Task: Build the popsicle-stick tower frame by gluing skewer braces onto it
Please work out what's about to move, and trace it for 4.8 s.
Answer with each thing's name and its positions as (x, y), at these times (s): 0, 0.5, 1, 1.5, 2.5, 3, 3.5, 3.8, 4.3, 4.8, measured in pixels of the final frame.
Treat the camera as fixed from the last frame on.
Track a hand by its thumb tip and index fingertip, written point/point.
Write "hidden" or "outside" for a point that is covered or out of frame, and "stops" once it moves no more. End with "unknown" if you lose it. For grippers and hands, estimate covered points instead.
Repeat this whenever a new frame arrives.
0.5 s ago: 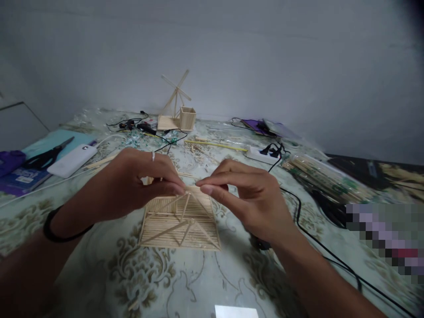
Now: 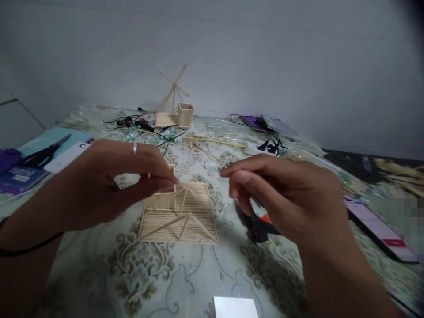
wooden stick tower frame with base and box: (179, 212) (179, 212) (178, 208) (179, 207) (167, 193) (161, 195) stops
short wooden skewer piece: hidden (186, 172) (186, 172) (186, 172) (186, 172) (186, 172) (180, 170) (178, 168) (189, 154) (218, 247)
wooden skewer: hidden hidden hidden hidden hidden hidden hidden (105, 163) (74, 153) (215, 208)
left hand: (171, 183)/(171, 189) (136, 229)/(138, 229) (140, 237)/(139, 241) (140, 236)/(139, 244) (132, 218)/(125, 223) (133, 224)/(120, 230) (107, 170)/(102, 167) (104, 172)/(101, 165) (86, 161)/(76, 171) (203, 247)/(207, 248)
right hand: (228, 174)/(221, 184) (227, 237)/(223, 243) (221, 240)/(216, 246) (221, 240)/(219, 250) (208, 214)/(205, 222) (187, 164)/(187, 165) (180, 172)/(181, 165) (179, 171)/(179, 166) (178, 160)/(180, 156) (209, 242)/(215, 240)

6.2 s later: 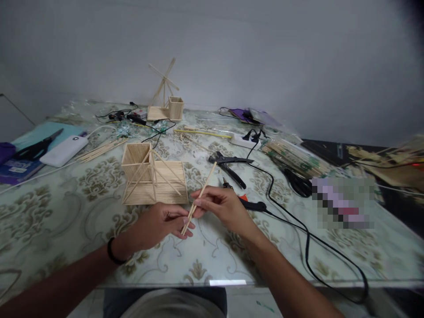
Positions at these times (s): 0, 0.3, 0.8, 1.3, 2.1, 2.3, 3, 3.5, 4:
black cutting pliers: (227, 165) (227, 165) (227, 165) (226, 161) (227, 204) (206, 220) (202, 216) (210, 211) (187, 229)
short wooden skewer piece: (187, 221) (187, 221) (185, 216) (184, 219) (183, 231) (185, 240) (181, 245) (180, 204) hidden
wooden skewer: (199, 198) (198, 198) (195, 196) (195, 200) (198, 206) (203, 216) (201, 213) (206, 210) (179, 236)
left hand: (196, 220)/(195, 227) (197, 220)/(194, 227) (193, 218)/(191, 223) (193, 222)/(191, 227) (191, 238)/(194, 242) (192, 249)/(195, 251) (191, 241)/(193, 251) (181, 218)/(187, 201) (181, 264)/(200, 211)
right hand: (192, 202)/(192, 201) (189, 203)/(192, 204) (240, 159)/(233, 163) (232, 171)/(233, 158) (239, 205)/(219, 185) (218, 214)/(196, 195) (209, 207)/(206, 206) (217, 216)/(218, 215) (196, 234)/(190, 225)

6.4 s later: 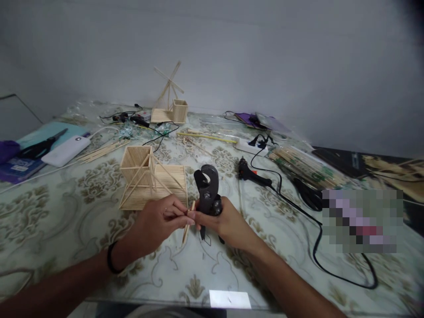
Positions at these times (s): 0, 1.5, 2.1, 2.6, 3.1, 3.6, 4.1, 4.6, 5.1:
black cutting pliers: (209, 194) (221, 195) (225, 196) (239, 208) (212, 225) (224, 214) (257, 183) (249, 183) (237, 185)
short wooden skewer piece: (189, 221) (192, 221) (193, 220) (191, 222) (197, 240) (192, 244) hidden hidden hidden
wooden skewer: (187, 225) (194, 222) (195, 221) (193, 222) (198, 240) (194, 245) (162, 233) (142, 226) (142, 226)
left hand: (194, 222)/(188, 220) (200, 221)/(200, 235) (200, 225)/(203, 239) (201, 228)/(199, 239) (204, 249)/(200, 262) (201, 253)/(196, 272) unknown
right hand: (183, 214)/(196, 221) (186, 213)/(195, 217) (190, 210)/(197, 213) (213, 198)/(211, 197) (200, 203)/(201, 201) (210, 196)/(226, 216) (226, 180)/(239, 195) (224, 182)/(236, 197) (219, 182)/(231, 200)

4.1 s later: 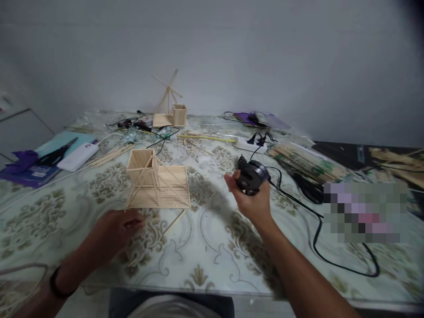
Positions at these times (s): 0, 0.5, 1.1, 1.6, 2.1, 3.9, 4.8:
wooden stick tower frame with base and box: (157, 183) (157, 183) (157, 183) (157, 183) (157, 183) (157, 183) (128, 172)
black cutting pliers: (252, 178) (244, 178) (233, 180) (236, 180) (251, 174) (272, 171) (239, 169)
short wooden skewer piece: hidden hidden hidden hidden (39, 163) (224, 193) (217, 194)
wooden skewer: (166, 226) (149, 223) stops
long wooden skewer: hidden hidden (102, 157) (77, 165) (42, 130) (231, 187) (219, 190)
right hand: (224, 176)/(236, 190) (221, 178)/(233, 191) (217, 178)/(229, 194) (216, 178)/(231, 194) (223, 175)/(223, 180) (231, 176)/(229, 187) (218, 174)/(227, 189)

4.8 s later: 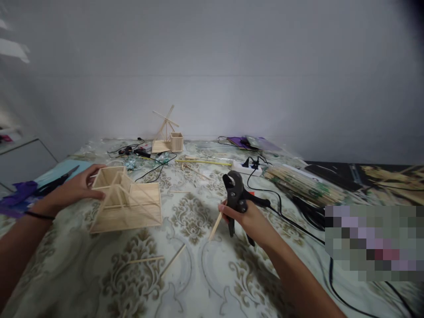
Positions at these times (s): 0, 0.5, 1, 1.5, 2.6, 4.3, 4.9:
wooden stick tower frame with base and box: (126, 202) (144, 210) (139, 210) stops
black cutting pliers: (236, 198) (216, 207) (213, 205) (223, 194) (203, 181) stops
black hot glue gun: (256, 200) (256, 200) (256, 200) (256, 200) (256, 200) (220, 222) (216, 228)
short wooden skewer piece: (215, 227) (218, 242) (211, 242) stops
wooden skewer offcut: (172, 261) (172, 261) (172, 261) (172, 261) (183, 247) (126, 234) (119, 229)
long wooden skewer: (218, 221) (215, 235) (215, 235) (215, 228) stops
left hand: (111, 189)/(109, 172) (131, 201)/(132, 178) (91, 185)/(88, 176) (152, 263)/(150, 261) (174, 269)/(184, 267) (132, 231)/(139, 229) (133, 227)/(131, 215)
right hand: (216, 204)/(227, 220) (212, 218)/(224, 227) (206, 218)/(218, 231) (221, 198)/(231, 199) (219, 177)/(215, 177) (202, 226)/(214, 233) (198, 231)/(210, 241)

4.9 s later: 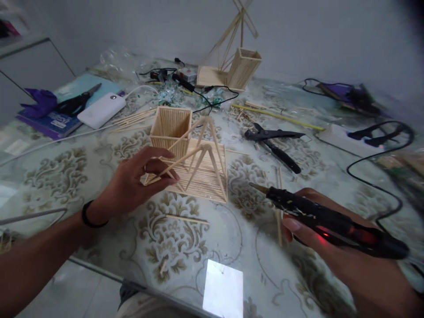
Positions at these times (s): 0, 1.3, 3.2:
black hot glue gun: (328, 225) (309, 212) (224, 174)
wooden skewer offcut: (156, 179) (180, 209) (215, 135)
left hand: (175, 181)/(172, 164) (177, 194)/(174, 194) (222, 120)/(209, 118)
right hand: (278, 214)/(291, 230) (269, 205)/(287, 215) (211, 185)/(216, 181)

